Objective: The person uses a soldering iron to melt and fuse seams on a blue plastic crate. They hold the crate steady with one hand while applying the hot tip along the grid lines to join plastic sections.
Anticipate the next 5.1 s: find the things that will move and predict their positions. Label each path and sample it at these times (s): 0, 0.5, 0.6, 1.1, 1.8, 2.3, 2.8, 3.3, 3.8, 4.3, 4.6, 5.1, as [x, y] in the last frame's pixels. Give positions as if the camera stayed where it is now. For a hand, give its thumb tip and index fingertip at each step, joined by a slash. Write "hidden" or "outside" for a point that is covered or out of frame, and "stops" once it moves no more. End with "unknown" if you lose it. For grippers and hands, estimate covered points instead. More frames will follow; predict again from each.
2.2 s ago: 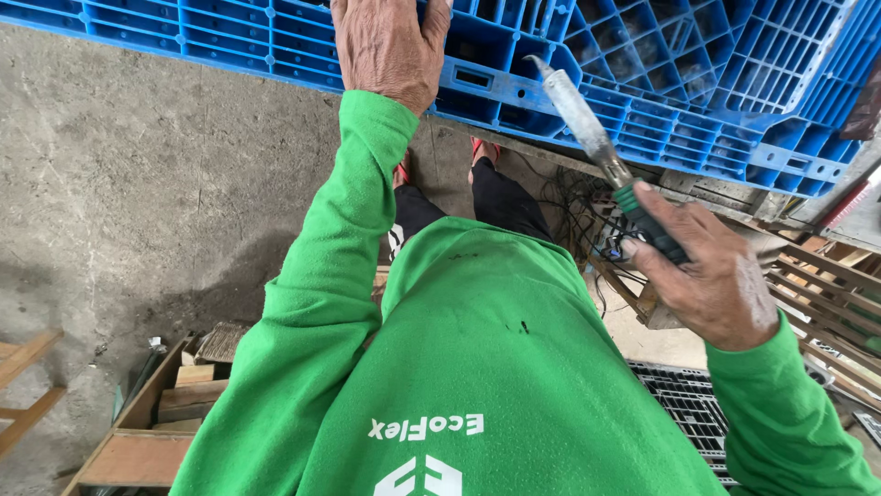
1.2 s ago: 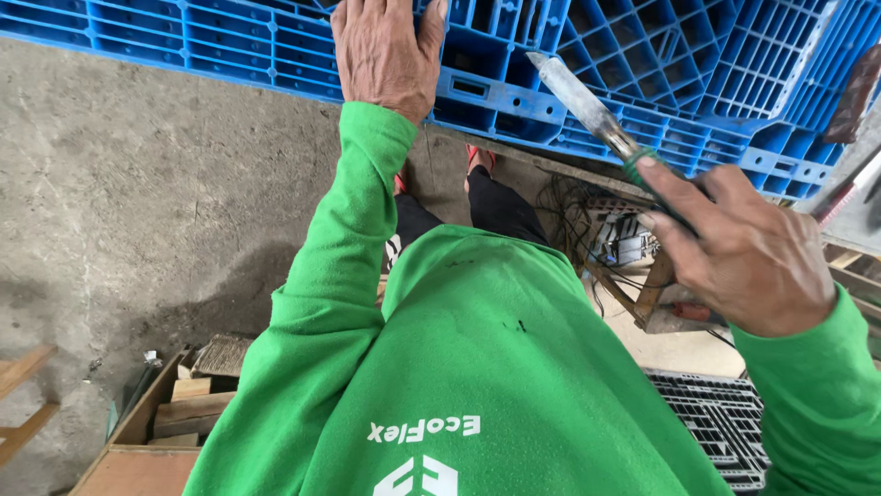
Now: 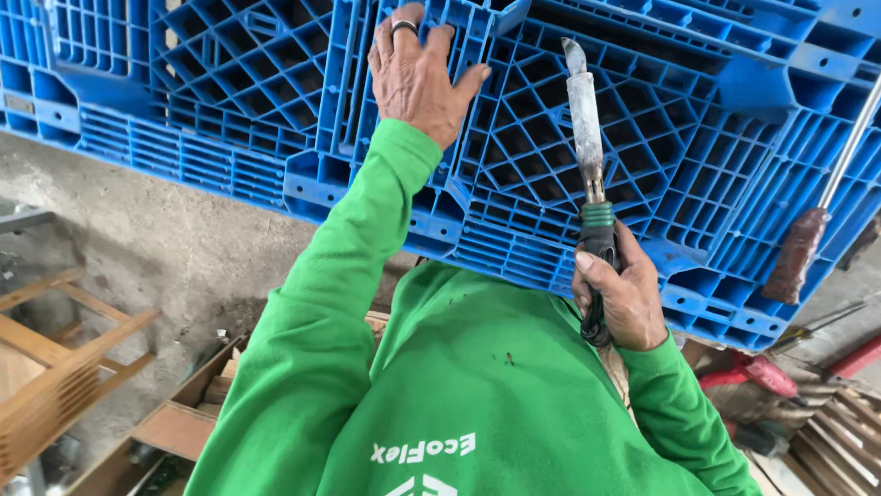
soldering iron with green and black handle: [595, 193] [585, 177] [585, 178] [588, 161] [587, 151] [583, 175] [555, 174] [540, 165] [540, 168] [545, 160] [543, 163] [548, 158]
left hand: [484, 67]/[449, 30] [493, 48]/[454, 54] [494, 47]/[452, 54] [485, 47]/[455, 38] [509, 59]/[485, 54] [483, 65]/[448, 15] [504, 53]/outside [494, 50]/outside [495, 52]/[505, 11] stops
right hand: [578, 260]/[583, 226] [558, 242]/[576, 205] [559, 242]/[578, 203] [561, 230]/[576, 194] [562, 230]/[581, 182] [558, 236]/[575, 202] [554, 233]/[554, 200] [555, 212]/[524, 189] [565, 208]/[523, 181] [568, 206]/[524, 179] [561, 208]/[520, 182] [576, 199]/[532, 176]

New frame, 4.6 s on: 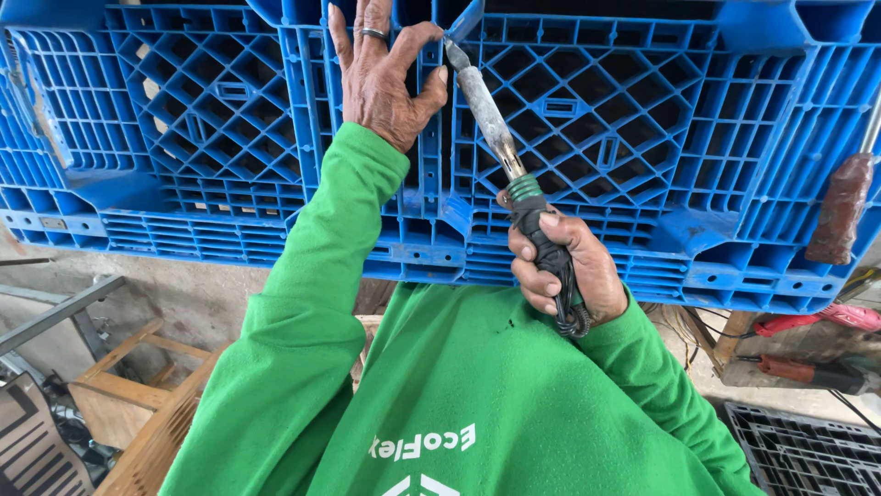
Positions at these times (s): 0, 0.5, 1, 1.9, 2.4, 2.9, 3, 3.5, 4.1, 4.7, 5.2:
soldering iron with green and black handle: [518, 174] [521, 168] [524, 147] [520, 146] [523, 150] [523, 150] [523, 150] [522, 148] [522, 147] [524, 149] [546, 153]
left hand: [443, 71]/[437, 33] [440, 72]/[436, 35] [429, 76]/[422, 39] [425, 80]/[417, 36] [426, 78]/[417, 40] [423, 78]/[415, 42] [423, 79]/[416, 42] [425, 78]/[416, 40] [428, 81]/[413, 33] [432, 75]/[386, 19] [433, 72]/[388, 10]
right hand: [548, 215]/[502, 197] [561, 203]/[512, 188] [569, 177]/[514, 176] [567, 170]/[506, 172] [567, 178]/[509, 179] [569, 177]/[510, 175] [569, 177]/[510, 175] [566, 175]/[508, 172] [566, 170]/[510, 171] [567, 173]/[512, 173] [561, 213]/[563, 164]

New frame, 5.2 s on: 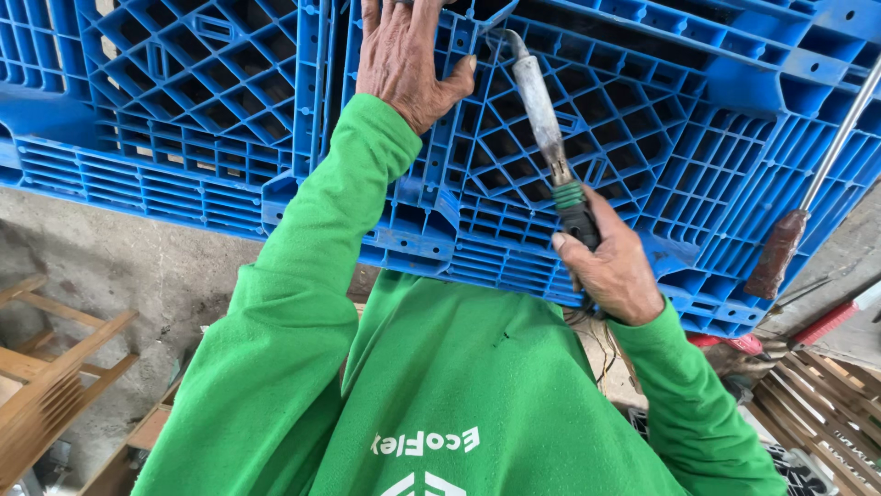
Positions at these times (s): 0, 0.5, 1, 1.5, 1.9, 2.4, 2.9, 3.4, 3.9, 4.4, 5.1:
soldering iron with green and black handle: [562, 175] [579, 134] [598, 104] [609, 89] [619, 85] [625, 83] [635, 80] [635, 75] [638, 74] [632, 78] [585, 127]
left hand: [469, 59]/outside [468, 63]/outside [462, 63]/outside [462, 69]/outside [465, 68]/outside [461, 75]/outside [463, 72]/outside [463, 72]/outside [462, 72]/outside [462, 69]/outside [475, 95]/[438, 4]
right hand: [564, 236]/[571, 189] [595, 204]/[601, 124] [636, 173]/[636, 102] [650, 154]/[647, 85] [665, 150]/[663, 85] [673, 144]/[672, 77] [684, 150]/[683, 83] [688, 137]/[691, 64] [690, 139]/[697, 58] [675, 147]/[681, 72] [602, 197]/[625, 155]

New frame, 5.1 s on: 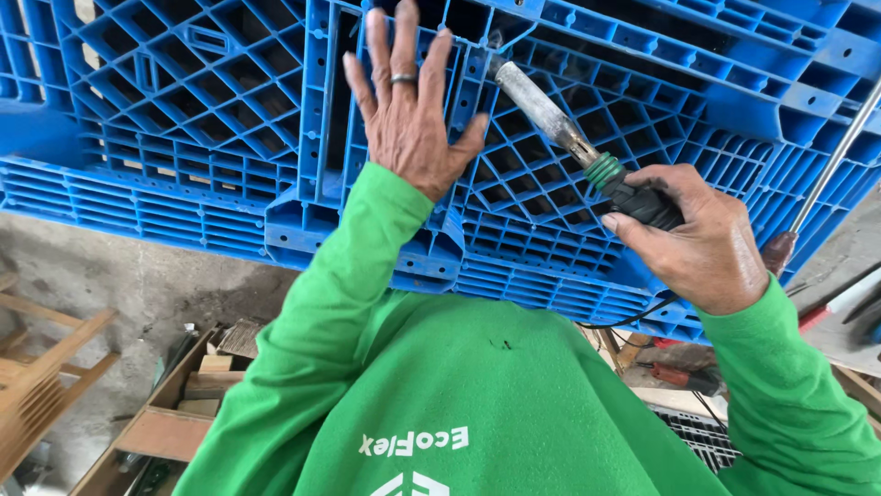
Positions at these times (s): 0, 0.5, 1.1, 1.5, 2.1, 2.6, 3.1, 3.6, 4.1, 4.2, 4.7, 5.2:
soldering iron with green and black handle: [589, 158] [610, 161] [652, 153] [655, 153] [649, 151] [659, 152] [682, 168] [606, 209] [613, 190] [612, 199] [612, 199] [631, 192]
left hand: [479, 122]/[441, 38] [484, 138]/[435, 48] [494, 135]/[448, 51] [497, 141]/[449, 58] [499, 137]/[451, 56] [499, 138]/[450, 54] [504, 136]/[456, 53] [505, 135]/[457, 54] [503, 135]/[454, 52] [503, 137]/[452, 51] [508, 141]/[456, 47] [514, 147]/[462, 51]
right hand: [608, 227]/[629, 186] [639, 232]/[661, 189] [684, 221]/[707, 171] [688, 214]/[713, 162] [689, 208]/[713, 162] [698, 210]/[725, 162] [706, 233]/[695, 175] [655, 241]/[607, 217] [636, 249]/[621, 198] [634, 255]/[626, 200] [616, 284]/[637, 209] [637, 273]/[654, 187]

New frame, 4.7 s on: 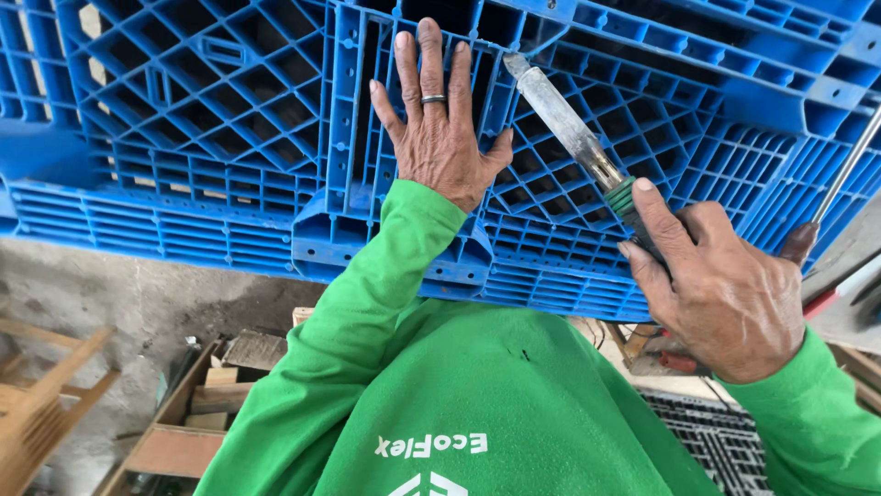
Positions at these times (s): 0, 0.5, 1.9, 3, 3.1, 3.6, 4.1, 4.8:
soldering iron with green and black handle: [614, 183] [633, 175] [565, 212] [584, 202] [585, 202] [572, 217] [576, 224] [585, 237]
left hand: [512, 134]/[460, 45] [517, 139]/[466, 48] [496, 155]/[479, 47] [503, 148]/[469, 6] [505, 147]/[470, 4] [504, 149]/[473, 7] [502, 153]/[474, 16] [505, 154]/[475, 14]
right hand: [621, 265]/[638, 192] [641, 252]/[654, 169] [544, 272]/[588, 252] [579, 273]/[626, 232] [578, 275]/[624, 234] [561, 279]/[601, 237] [568, 287]/[602, 243] [575, 295]/[609, 257]

